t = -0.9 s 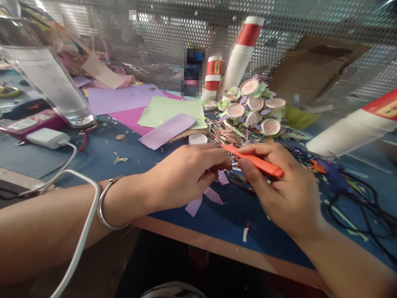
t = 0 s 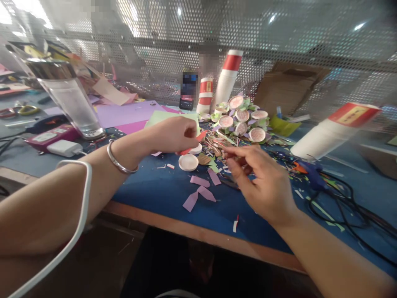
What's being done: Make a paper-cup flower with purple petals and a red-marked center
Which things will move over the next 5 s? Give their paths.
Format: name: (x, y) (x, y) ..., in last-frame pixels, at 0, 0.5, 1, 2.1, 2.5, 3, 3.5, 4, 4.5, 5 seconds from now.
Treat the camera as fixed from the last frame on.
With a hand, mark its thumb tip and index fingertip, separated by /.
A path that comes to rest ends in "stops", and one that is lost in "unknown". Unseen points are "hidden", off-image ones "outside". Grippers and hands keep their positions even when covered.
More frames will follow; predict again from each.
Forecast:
orange-red marker pen: (194, 142) (169, 165) hidden (165, 168) stops
small brown cardboard piece: (204, 159) (204, 159) hidden (213, 144) (213, 142) (205, 139) (210, 147) stops
blue hot glue gun: (312, 174) (312, 174) (312, 174) (331, 159) (328, 166) (270, 147) (270, 152) stops
left hand: (191, 147)/(190, 145) (184, 153)/(180, 156) (206, 162)/(203, 154) (212, 144)/(212, 142) (208, 143)/(211, 133) (203, 135)/(199, 134) (209, 145)/(206, 141) (209, 148)/(209, 142) stops
right hand: (229, 163)/(223, 152) (223, 162)/(223, 170) (227, 167)/(225, 173) (331, 164)/(335, 168) (308, 145)/(311, 155) (253, 153)/(267, 174) (253, 162)/(253, 174) (251, 161)/(251, 173) (250, 167)/(258, 183) (249, 166)/(248, 173)

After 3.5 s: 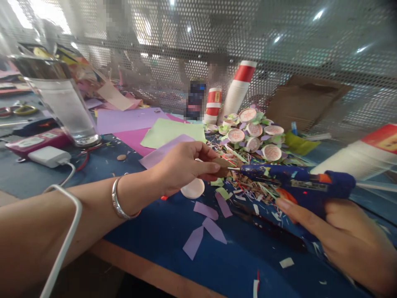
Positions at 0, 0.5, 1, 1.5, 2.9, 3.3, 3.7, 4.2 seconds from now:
small brown cardboard piece: (221, 167) (220, 171) (220, 171) (219, 171) (218, 168) (217, 167) (216, 169) (213, 167)
blue hot glue gun: (307, 186) (306, 187) (303, 187) (302, 186) (316, 187) (307, 191) (304, 192) (299, 195)
right hand: (280, 196)/(277, 208) (278, 195)/(275, 207) (275, 201)/(285, 223) (273, 199)/(269, 205) (292, 185)/(304, 202) (290, 189)/(324, 214) (252, 200)/(259, 206) (225, 199)/(224, 199)

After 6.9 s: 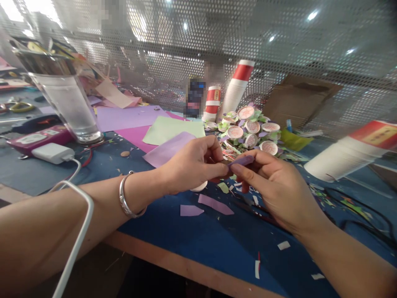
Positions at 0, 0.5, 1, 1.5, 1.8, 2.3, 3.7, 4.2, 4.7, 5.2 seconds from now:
small brown cardboard piece: (225, 169) (227, 169) (229, 169) (231, 169) (230, 170) (230, 172) (232, 173) (233, 167) (236, 166) (241, 162)
purple paper petal: (242, 161) (244, 160) (246, 159) (243, 156) (241, 159) (237, 156) (242, 159) (244, 152) (248, 149) (255, 146)
left hand: (232, 168)/(220, 160) (235, 169)/(220, 160) (235, 169)/(230, 158) (234, 169)/(230, 158) (234, 168)/(230, 163) (231, 165)/(230, 166) (233, 167)/(229, 166) (233, 152)/(229, 156) (236, 154)/(233, 162) (216, 146)/(216, 157)
right hand: (228, 164)/(232, 168) (231, 163)/(235, 171) (232, 162)/(236, 170) (234, 163)/(239, 172) (230, 168)/(238, 174) (229, 170)/(235, 171) (236, 166)/(240, 172) (239, 162)/(241, 170) (245, 160)/(244, 167) (249, 159)/(250, 166)

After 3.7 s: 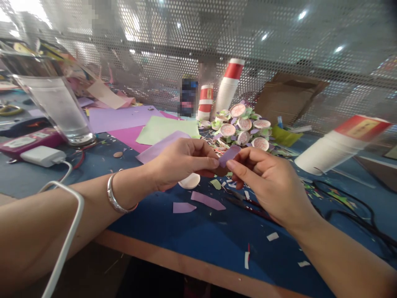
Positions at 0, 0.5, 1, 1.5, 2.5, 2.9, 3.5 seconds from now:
small brown cardboard piece: (221, 169) (222, 163) (225, 162) (230, 158) (221, 169) (222, 172) (224, 165)
purple paper petal: (229, 155) (231, 148) (235, 146) (241, 142) (228, 154) (228, 157) (221, 149)
left hand: (222, 163)/(218, 162) (221, 149)/(218, 153) (224, 151)/(221, 158) (205, 143)/(205, 154) (217, 171)/(216, 165) (219, 172)/(217, 168) (226, 175)/(217, 164)
right hand: (225, 162)/(229, 168) (227, 158)/(230, 166) (233, 156)/(233, 163) (236, 154)/(238, 162) (224, 162)/(227, 169) (224, 164)/(229, 174) (227, 161)/(227, 163)

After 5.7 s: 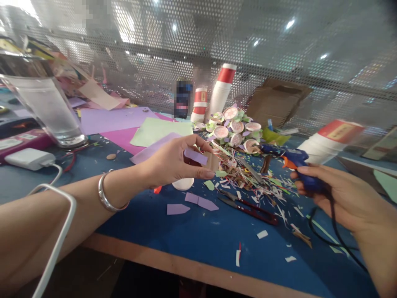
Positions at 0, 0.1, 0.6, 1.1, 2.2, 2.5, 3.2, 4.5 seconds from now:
small brown cardboard piece: (212, 162) (212, 161) (221, 164) (220, 163) (213, 161) stops
blue hot glue gun: (298, 162) (300, 160) (295, 157) (284, 158) (281, 167) stops
purple paper petal: (195, 156) (196, 155) (203, 159) (203, 158) (198, 156) stops
left hand: (216, 176)/(209, 154) (215, 174)/(210, 153) (224, 178)/(219, 156) (225, 177)/(219, 156) (214, 174)/(211, 154) stops
right hand: (296, 167)/(298, 173) (298, 170)/(304, 172) (281, 169)/(291, 177) (267, 176)/(266, 178) (262, 181)/(280, 212) stops

